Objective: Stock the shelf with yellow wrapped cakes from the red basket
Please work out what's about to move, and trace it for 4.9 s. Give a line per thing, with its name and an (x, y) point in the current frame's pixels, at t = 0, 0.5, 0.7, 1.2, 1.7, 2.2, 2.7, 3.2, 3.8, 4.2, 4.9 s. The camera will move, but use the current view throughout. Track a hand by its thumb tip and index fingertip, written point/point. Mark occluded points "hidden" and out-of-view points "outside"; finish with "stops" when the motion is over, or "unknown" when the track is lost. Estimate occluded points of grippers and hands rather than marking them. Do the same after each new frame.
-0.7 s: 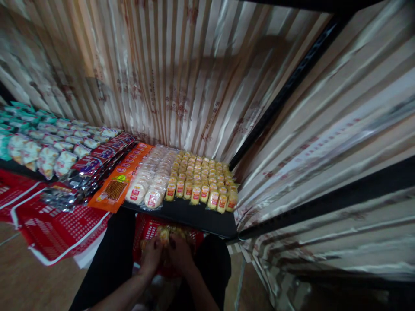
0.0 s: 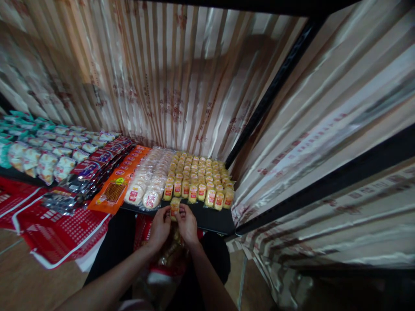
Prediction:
yellow wrapped cake: (174, 206) (178, 196) (178, 195) (177, 193) (177, 192) (177, 192) (177, 192) stops
left hand: (168, 217)/(171, 207) (172, 211)/(174, 199) (171, 210)/(173, 198) (172, 207)/(175, 196) (172, 206)/(176, 198) (172, 202)/(174, 197) (173, 201)/(174, 195) (173, 202)/(176, 195) (178, 205)/(178, 191) (177, 203)/(178, 188) (178, 201)/(178, 186)
right hand: (177, 211)/(177, 207) (181, 201)/(181, 196) (181, 199)/(181, 194) (181, 197)/(181, 194) (180, 201)/(178, 197) (179, 202)/(177, 197) (179, 202)/(177, 196) (181, 201)/(178, 197) (185, 195)/(180, 190) (176, 178)/(171, 174) (173, 172)/(174, 167)

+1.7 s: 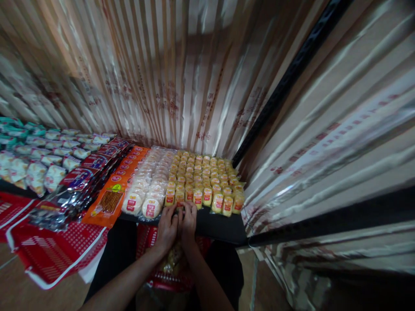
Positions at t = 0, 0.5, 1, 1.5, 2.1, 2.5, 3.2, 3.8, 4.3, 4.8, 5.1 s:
left hand: (174, 216)/(178, 205) (174, 211)/(176, 204) (175, 209)/(176, 202) (175, 211)/(178, 203) (180, 213)/(180, 198) (179, 211)/(179, 195) (180, 210)/(180, 193) (181, 209)/(180, 194) (181, 208)/(179, 193) (181, 211)/(184, 198) (182, 210)/(185, 199)
right hand: (183, 209)/(180, 204) (182, 210)/(179, 204) (182, 210)/(179, 203) (184, 209)/(180, 203) (188, 204)/(182, 197) (177, 183)/(172, 179) (174, 176)/(174, 170) (171, 172)/(174, 166) (177, 166)/(178, 159) (191, 182)/(186, 178) (185, 184)/(181, 181)

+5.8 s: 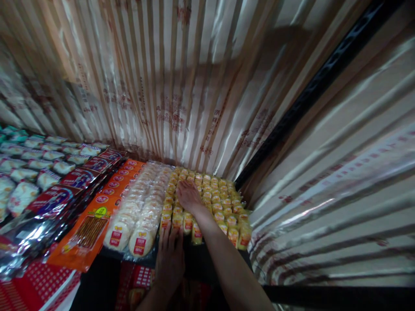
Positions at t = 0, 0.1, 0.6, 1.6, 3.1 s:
right hand: (179, 188)/(177, 185) (183, 187)/(181, 181) (203, 241)/(203, 229) (191, 243)/(190, 226) (190, 232)/(188, 218)

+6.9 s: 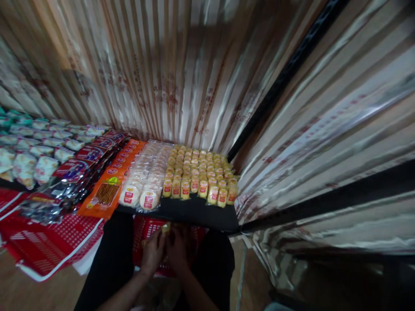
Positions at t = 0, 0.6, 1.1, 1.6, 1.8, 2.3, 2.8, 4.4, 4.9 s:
yellow wrapped cake: (166, 228) (188, 212) (197, 198) (196, 191) stops
left hand: (163, 234)/(164, 230) (187, 219)/(187, 212) (195, 209)/(196, 202) (194, 202)/(195, 195) stops
right hand: (169, 236)/(168, 228) (189, 221)/(191, 210) (198, 206)/(202, 197) (198, 201)/(200, 193) (199, 201)/(201, 193) (197, 201)/(196, 193) (195, 204)/(194, 193) unknown

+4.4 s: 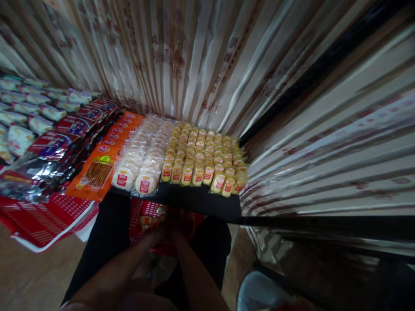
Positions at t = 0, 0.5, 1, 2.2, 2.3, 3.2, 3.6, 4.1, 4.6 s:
yellow wrapped cake: hidden hidden (164, 213) (183, 214) (186, 213) (197, 200) (201, 197) (204, 183) (206, 180)

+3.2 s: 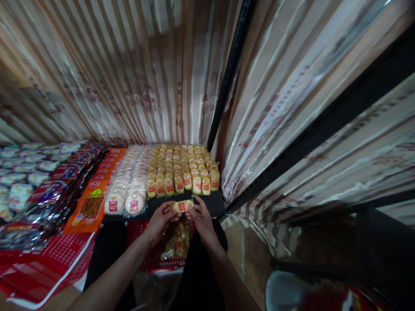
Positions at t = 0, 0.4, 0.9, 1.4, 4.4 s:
yellow wrapped cake: (183, 206) (187, 201) (188, 189) stops
left hand: (179, 210)/(176, 203) (185, 206)/(180, 202) (185, 205)/(187, 195) (185, 200)/(187, 191) (162, 240)/(164, 235)
right hand: (190, 205)/(194, 197) (190, 202)/(192, 195) (191, 192)/(191, 188) (193, 192)/(194, 180) (163, 231)/(159, 228)

